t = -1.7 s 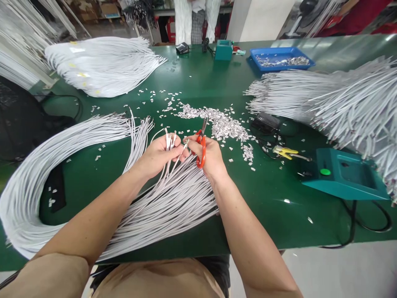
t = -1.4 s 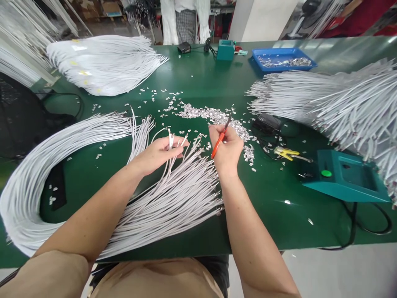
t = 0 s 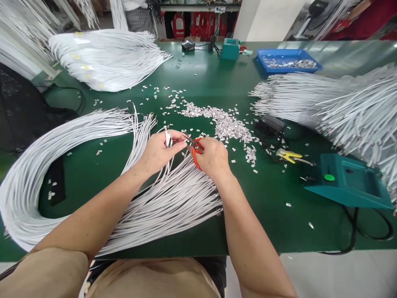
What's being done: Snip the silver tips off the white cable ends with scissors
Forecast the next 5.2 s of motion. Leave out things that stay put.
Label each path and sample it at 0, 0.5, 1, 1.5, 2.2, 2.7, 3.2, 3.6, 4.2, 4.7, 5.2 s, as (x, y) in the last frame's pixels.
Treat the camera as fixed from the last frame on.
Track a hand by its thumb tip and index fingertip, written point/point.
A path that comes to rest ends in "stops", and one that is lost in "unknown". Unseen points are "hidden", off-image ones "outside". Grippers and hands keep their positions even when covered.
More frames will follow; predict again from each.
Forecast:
red-handled scissors: (195, 148) (197, 148) (207, 143) (224, 138) (199, 146) (196, 147) (205, 142) (222, 139) (202, 142) (197, 146) (194, 149)
left hand: (186, 144)/(186, 141) (184, 142)/(185, 140) (188, 144)/(186, 141) (190, 145)/(185, 137) (185, 142)/(188, 130) (184, 141)/(185, 133) (185, 143)/(186, 132) (183, 147)/(186, 133) (186, 147)/(187, 142) (184, 141)/(173, 138) (184, 145)/(175, 138)
right hand: (192, 146)/(197, 154) (191, 146)/(194, 151) (191, 140)/(189, 141) (211, 129)/(209, 130) (194, 143)/(196, 149) (197, 145)/(200, 151) (189, 139)/(191, 145) (208, 131)/(210, 132) (188, 141)/(188, 142) (192, 146)/(195, 151) (194, 149)/(198, 157)

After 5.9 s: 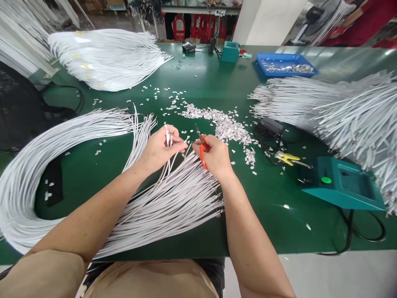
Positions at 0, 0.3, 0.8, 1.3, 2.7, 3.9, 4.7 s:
red-handled scissors: (202, 146) (206, 145) (206, 144) (205, 145) (196, 153) (206, 143) (209, 142)
few white cables: (169, 145) (171, 147) (176, 147) (177, 149) (168, 141) (171, 144) (173, 143)
left hand: (186, 145)/(178, 139) (187, 149)/(180, 140) (191, 148)/(185, 142) (185, 154)/(190, 142) (184, 145)/(183, 132) (186, 149)/(187, 135) (188, 149)/(189, 136)
right hand: (194, 146)/(194, 150) (190, 143)/(189, 144) (192, 142)/(191, 146) (196, 139)/(194, 144) (189, 151)/(193, 156) (189, 142)/(188, 142) (192, 139)/(190, 141)

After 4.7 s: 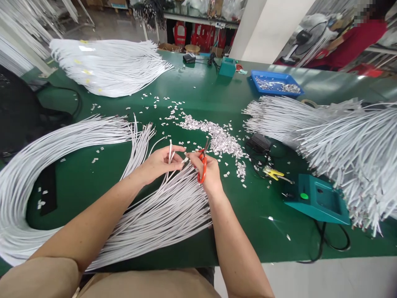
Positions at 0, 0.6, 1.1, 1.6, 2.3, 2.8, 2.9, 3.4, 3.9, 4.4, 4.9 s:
red-handled scissors: (203, 160) (199, 163) (190, 165) (199, 161) (201, 162) (194, 164) (193, 165) (191, 166) (201, 164) (203, 161) (207, 160)
left hand: (184, 165)/(185, 150) (181, 160)/(183, 152) (180, 159)/(181, 152) (180, 162)/(184, 151) (185, 161)/(171, 160) (185, 160)/(183, 156) (185, 160)/(183, 158) (184, 162)/(184, 158) (184, 161)/(184, 159) (186, 163)/(184, 158) (187, 160)/(180, 154)
right hand: (189, 156)/(186, 157) (193, 158)/(195, 164) (188, 163)/(192, 169) (193, 156)/(197, 164) (186, 158)/(184, 161) (190, 163)/(193, 169) (190, 164)/(193, 171) (188, 163)/(192, 169) (192, 159)/(192, 163) (188, 159)/(187, 159) (195, 153)/(192, 156)

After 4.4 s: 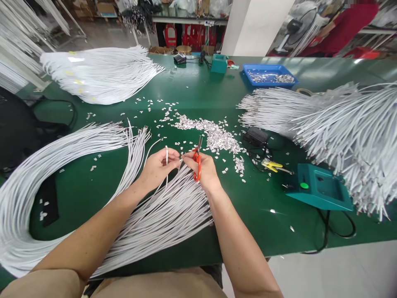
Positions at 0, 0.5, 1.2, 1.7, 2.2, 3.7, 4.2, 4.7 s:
red-handled scissors: (198, 159) (202, 157) (199, 158) (194, 162) (188, 164) (197, 158) (217, 153) (247, 197)
few white cables: (167, 162) (167, 162) (178, 167) (175, 166) (172, 169) (172, 171) (174, 171) (169, 167)
right hand: (183, 158)/(182, 158) (189, 152)/(187, 155) (186, 154)/(183, 157) (187, 159)/(188, 164) (187, 163)/(190, 170) (184, 156)/(185, 157) (207, 146)/(206, 151) (243, 193)/(244, 200)

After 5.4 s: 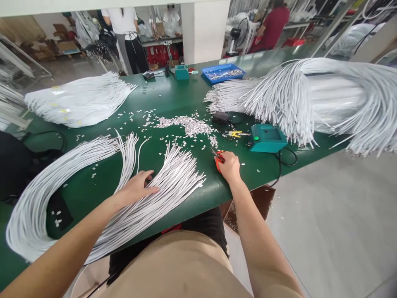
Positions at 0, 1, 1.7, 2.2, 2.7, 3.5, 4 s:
few white cables: (138, 161) (145, 159) (146, 158) (146, 158) (146, 158) hidden hidden
left hand: (160, 186)/(155, 173) (140, 173)/(140, 168) (114, 174)/(111, 175) (156, 165)/(160, 166) unknown

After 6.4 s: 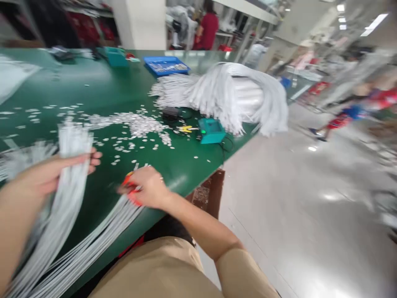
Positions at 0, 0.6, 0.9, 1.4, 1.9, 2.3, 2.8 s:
red-handled scissors: (130, 187) (122, 133) (115, 139) (116, 139) (116, 151) stops
bunch of white cables: (73, 166) (89, 151) (88, 154) (85, 152) (76, 152) stops
left hand: (100, 154)/(99, 153) (109, 150)/(104, 150) (110, 148)/(109, 148) (107, 148)/(103, 149) (100, 147)/(96, 148) (100, 149)/(95, 150) (98, 146)/(92, 147)
right hand: (120, 190)/(129, 192) (104, 128)/(108, 138) (95, 139)/(103, 145) (97, 141)/(101, 145) (108, 153)/(119, 156) (114, 152)/(122, 155) (115, 151)/(122, 156)

